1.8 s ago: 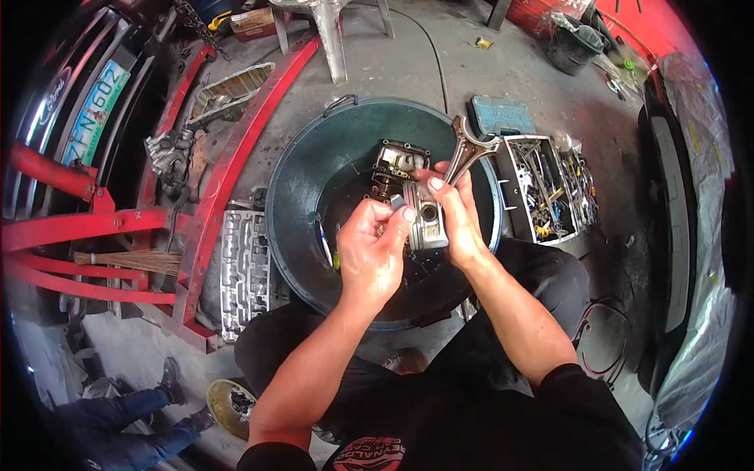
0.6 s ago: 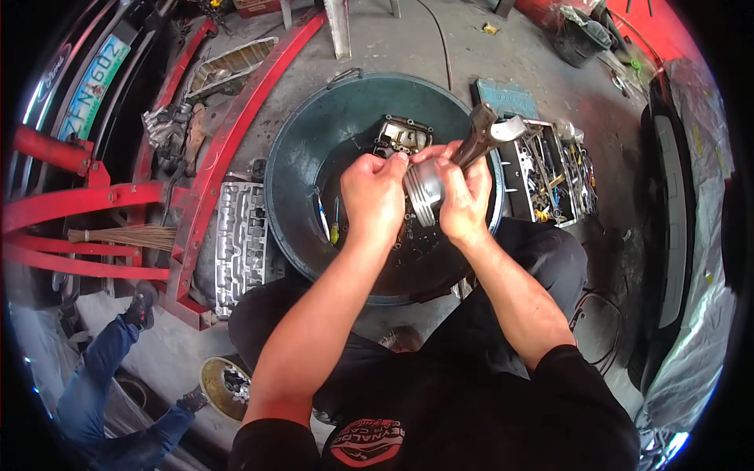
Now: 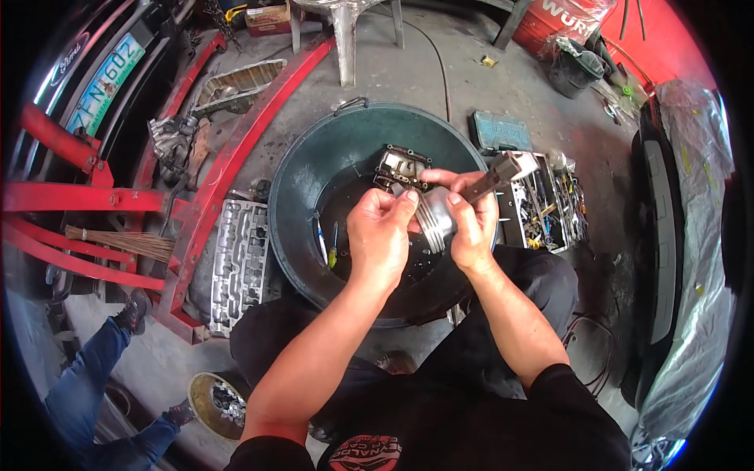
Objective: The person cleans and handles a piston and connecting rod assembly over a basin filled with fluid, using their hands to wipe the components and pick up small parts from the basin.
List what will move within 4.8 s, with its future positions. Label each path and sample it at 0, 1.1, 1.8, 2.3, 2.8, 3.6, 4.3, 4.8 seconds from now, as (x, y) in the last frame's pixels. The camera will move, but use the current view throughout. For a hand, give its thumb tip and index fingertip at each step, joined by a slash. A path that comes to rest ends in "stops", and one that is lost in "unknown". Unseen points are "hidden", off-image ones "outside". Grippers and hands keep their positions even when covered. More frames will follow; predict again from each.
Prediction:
piston with connecting rod: (437, 213) (446, 195) (435, 194) (453, 165) (455, 164) (458, 167) (445, 207) (435, 201)
small gray piece of sandpaper: (398, 190) hidden hidden (385, 164) hidden hidden hidden hidden
left hand: (409, 192)/(402, 210) (429, 198)/(415, 215) (426, 210)/(408, 224) (394, 164)/(378, 187) (437, 174)/(405, 189) (428, 182)/(413, 166) (436, 199)/(439, 181) (413, 184)/(409, 169)
right hand: (453, 194)/(453, 189) (467, 164)/(460, 174) (456, 165)/(443, 170) (450, 154)/(438, 163) (451, 161)/(443, 168) (456, 159)/(444, 164) (469, 174)/(458, 189) (461, 168)/(453, 178)

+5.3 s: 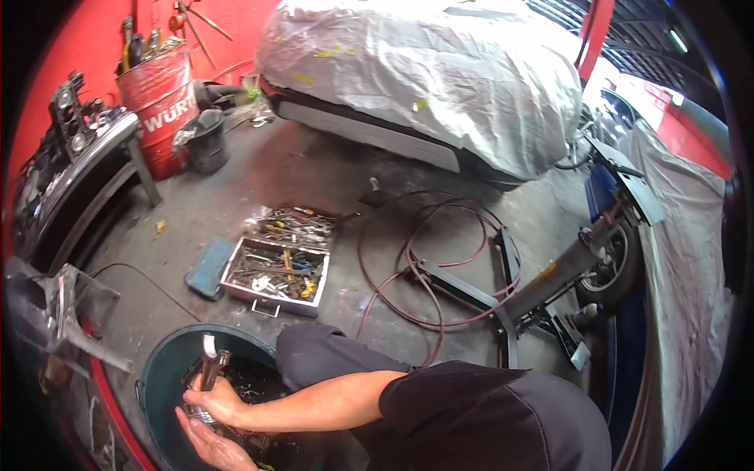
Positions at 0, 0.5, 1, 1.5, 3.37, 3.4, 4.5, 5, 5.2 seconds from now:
piston with connecting rod: (203, 409) (209, 377) (212, 401) (206, 408) (210, 417) (210, 417) (201, 409) stops
left hand: (193, 419)/(180, 412) (194, 404)/(182, 395) (185, 412)/(186, 396) (186, 419)/(186, 407) (190, 433)/(189, 416) (191, 433)/(190, 416) (197, 419)/(197, 422) (192, 424)/(195, 429) (199, 422)/(202, 425)
right hand: (187, 394)/(197, 396) (193, 383)/(203, 385) (198, 376)/(206, 380) (195, 386)/(204, 389) (195, 392)/(201, 397) (195, 394)/(202, 399) (181, 378)/(199, 395) stops

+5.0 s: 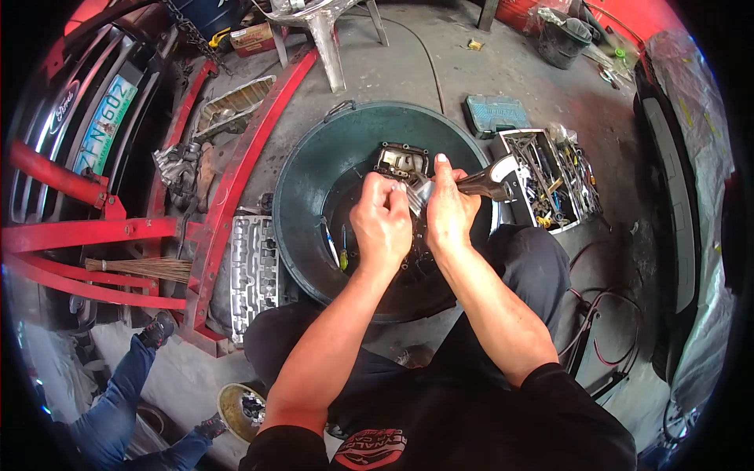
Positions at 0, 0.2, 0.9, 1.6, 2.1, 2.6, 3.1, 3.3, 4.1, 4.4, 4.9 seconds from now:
piston with connecting rod: (422, 192) (426, 191) (424, 192) (426, 192) (410, 202) (411, 209) (414, 201) (423, 202) (477, 211) (526, 227) (517, 236)
small gray piece of sandpaper: hidden hidden hidden hidden hidden hidden hidden hidden (390, 182) (393, 192) (397, 209)
left hand: (398, 186)/(395, 193) (410, 195)/(408, 199) (426, 211)/(422, 215) (418, 203)/(412, 206) (407, 216)/(403, 219) (401, 202)/(401, 189) (418, 209)/(393, 179) (416, 203)/(403, 183) (403, 180)/(405, 192) (437, 224)/(437, 218) (435, 247)/(434, 258)
right hand: (446, 157)/(442, 185) (449, 156)/(444, 185) (447, 159)/(448, 188) (458, 162)/(444, 183) (443, 169)/(430, 184) (442, 174)/(428, 189) (444, 176)/(427, 183) (448, 171)/(435, 185) (500, 175)/(483, 180) (551, 193)/(534, 200) (544, 204)/(536, 219)

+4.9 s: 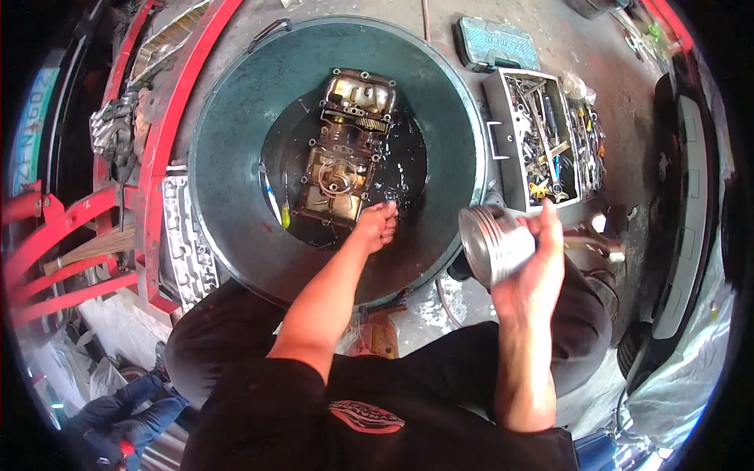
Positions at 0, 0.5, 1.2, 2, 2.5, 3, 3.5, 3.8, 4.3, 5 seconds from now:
piston with connecting rod: (500, 244) (394, 206) (358, 180) (395, 197) (381, 215) (366, 223) (370, 231) (373, 223) (372, 225) (373, 232)
small gray piece of sandpaper: (323, 183) (328, 211) hidden hidden (327, 211) hidden hidden hidden hidden (265, 262)
left hand: (395, 201)/(393, 215) (339, 213)/(335, 196) (357, 262)/(359, 226) (340, 237)/(342, 226) (338, 212)/(332, 226) (318, 199)/(313, 215) (327, 227)/(319, 247) (323, 206)/(318, 209) (321, 218)/(315, 222) (276, 264)/(269, 258)
right hand: (551, 206)/(534, 223) (428, 160)/(418, 181) (402, 142)/(380, 154) (449, 162)/(416, 168) (424, 169)/(407, 183) (405, 177)/(393, 191) (414, 177)/(401, 201) (416, 176)/(404, 198) (403, 176)/(399, 203) (430, 188)/(418, 206)

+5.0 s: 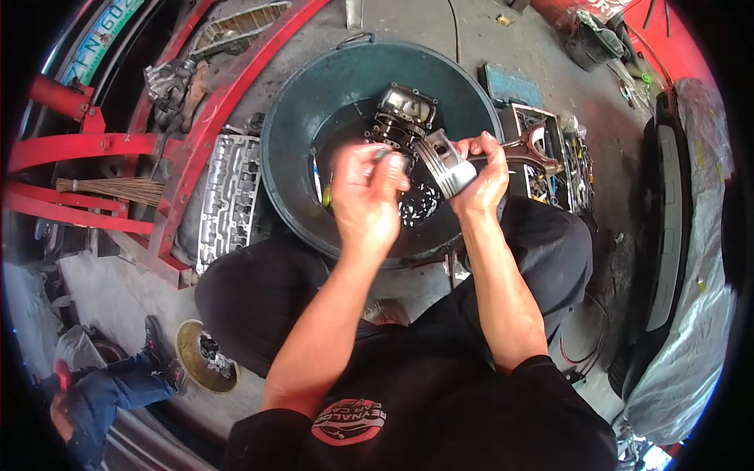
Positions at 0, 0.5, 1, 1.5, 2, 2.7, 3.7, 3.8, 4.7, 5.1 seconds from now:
piston with connecting rod: (448, 165) (433, 176) (429, 175) (461, 166) (495, 215) (479, 175) (429, 170) (430, 175) (428, 181) (421, 184)
small gray piece of sandpaper: (384, 154) (387, 146) hidden hidden hidden hidden (393, 128) (395, 127) hidden hidden
left hand: (395, 155)/(387, 153) (399, 142)/(393, 148) (390, 155)/(388, 148) (417, 180)/(417, 173) (439, 172)/(440, 171) (467, 165)/(462, 168) (398, 125)/(405, 119) (407, 125)/(407, 119) (414, 170)/(411, 172) (404, 155)/(400, 165)
right hand: (488, 135)/(479, 149) (473, 142)/(463, 158) (457, 147)/(448, 153) (495, 144)/(481, 154) (533, 203)/(521, 214) (463, 159)/(450, 165) (451, 150)/(437, 152) (445, 155)/(429, 155) (445, 170)/(444, 173) (442, 169)/(445, 178)

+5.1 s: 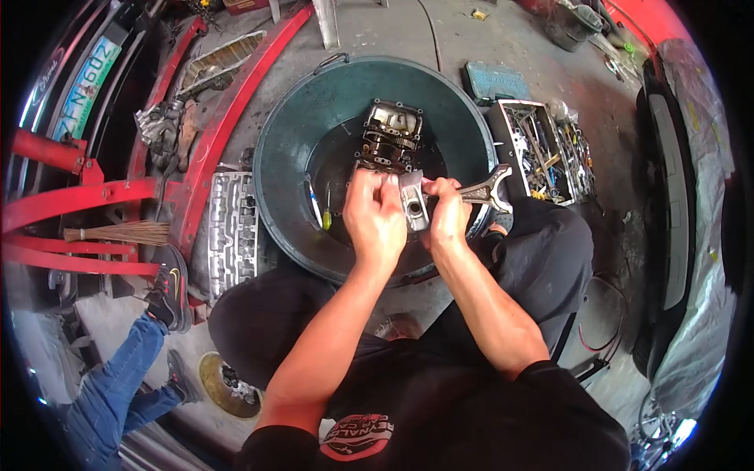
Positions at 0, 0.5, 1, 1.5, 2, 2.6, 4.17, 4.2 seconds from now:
left hand: (390, 177)/(387, 186) (380, 170)/(376, 163) (397, 182)/(391, 180) (396, 188)/(392, 189) (394, 193)/(390, 194) (402, 220)/(402, 223) (375, 177)/(392, 169) (376, 177)/(394, 169)
right hand: (433, 184)/(436, 192) (442, 181)/(442, 185) (439, 184)/(442, 186) (437, 181)/(442, 190) (434, 184)/(437, 187) (430, 178)/(426, 181) stops

